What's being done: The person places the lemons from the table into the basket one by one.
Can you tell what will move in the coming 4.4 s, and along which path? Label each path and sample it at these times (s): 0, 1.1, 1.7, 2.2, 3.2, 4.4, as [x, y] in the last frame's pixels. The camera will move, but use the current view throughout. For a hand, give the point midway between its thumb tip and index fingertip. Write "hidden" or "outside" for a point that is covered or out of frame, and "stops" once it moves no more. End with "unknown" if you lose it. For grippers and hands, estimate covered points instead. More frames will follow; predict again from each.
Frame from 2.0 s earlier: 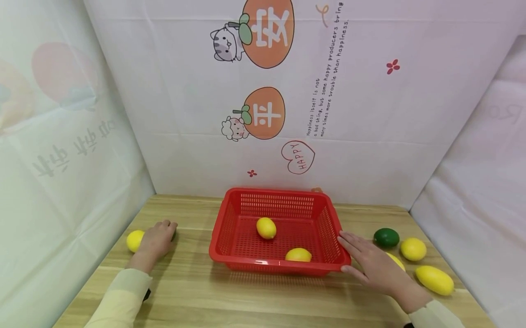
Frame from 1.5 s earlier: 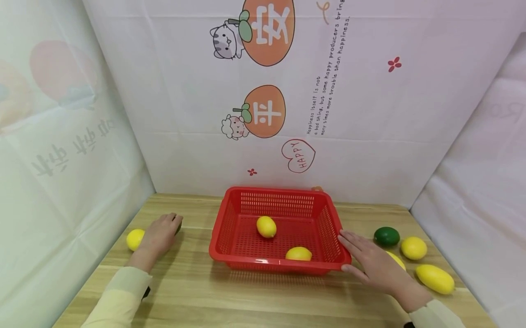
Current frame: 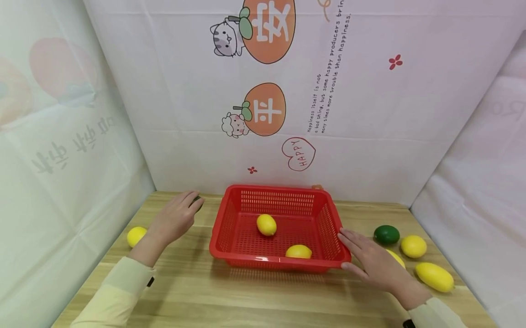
dark green lemon: [195, 200] [222, 196] [234, 198] [238, 200] [248, 209] [252, 224]
left hand: [203, 205] [230, 202] [242, 206] [247, 207] [259, 218] [262, 226]

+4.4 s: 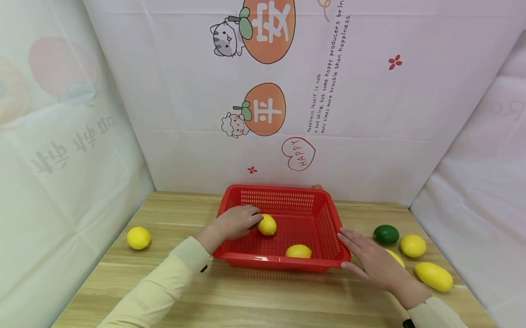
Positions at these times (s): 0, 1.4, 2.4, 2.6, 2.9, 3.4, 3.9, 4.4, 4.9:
dark green lemon: [253, 224] [238, 226] stops
left hand: [262, 226] [259, 223] [254, 221] [250, 218] [242, 212] [230, 210] [215, 212] [199, 213] [186, 215]

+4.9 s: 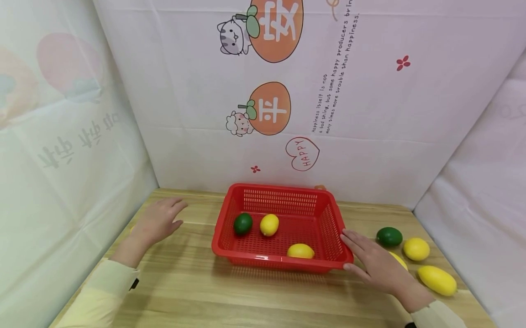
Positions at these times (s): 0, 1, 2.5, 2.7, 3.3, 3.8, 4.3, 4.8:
left hand: [189, 213] [164, 218] [157, 231] [157, 232] stops

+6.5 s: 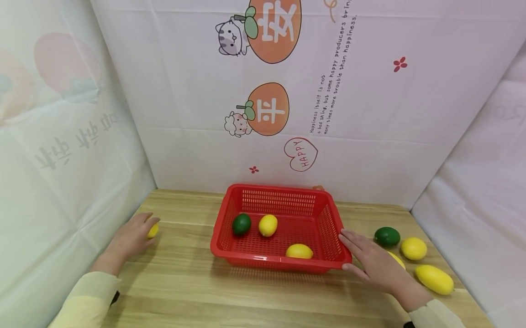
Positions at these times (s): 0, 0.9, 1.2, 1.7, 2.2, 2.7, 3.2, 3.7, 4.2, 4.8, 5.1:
yellow lemon: [152, 230] [162, 224] [167, 220] [174, 216] [184, 210] [193, 208] [208, 206] [226, 208] [239, 213] [249, 216] [251, 219]
left hand: [161, 229] [171, 223] [176, 221] [183, 218] [191, 212] [202, 210] [219, 209] [237, 213] [249, 218] [260, 221] [262, 225]

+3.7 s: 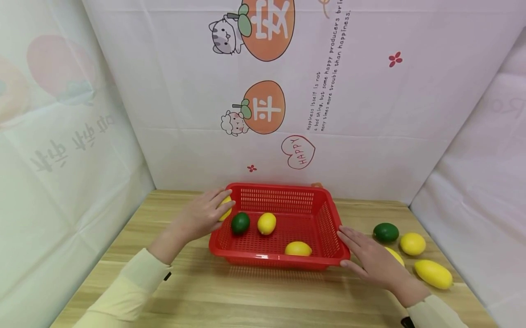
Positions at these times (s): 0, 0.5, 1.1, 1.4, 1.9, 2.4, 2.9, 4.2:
yellow lemon: [224, 208] [237, 212] [247, 215] [249, 218] [251, 222] [254, 224] [255, 227] [252, 243]
left hand: [235, 212] [247, 216] [258, 220] [260, 224] [262, 227] [264, 229] [265, 231] [261, 228]

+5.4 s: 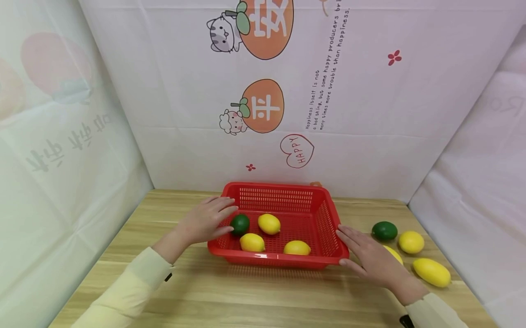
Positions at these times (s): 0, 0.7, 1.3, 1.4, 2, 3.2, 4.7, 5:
left hand: [240, 220] [229, 225] [224, 231] stops

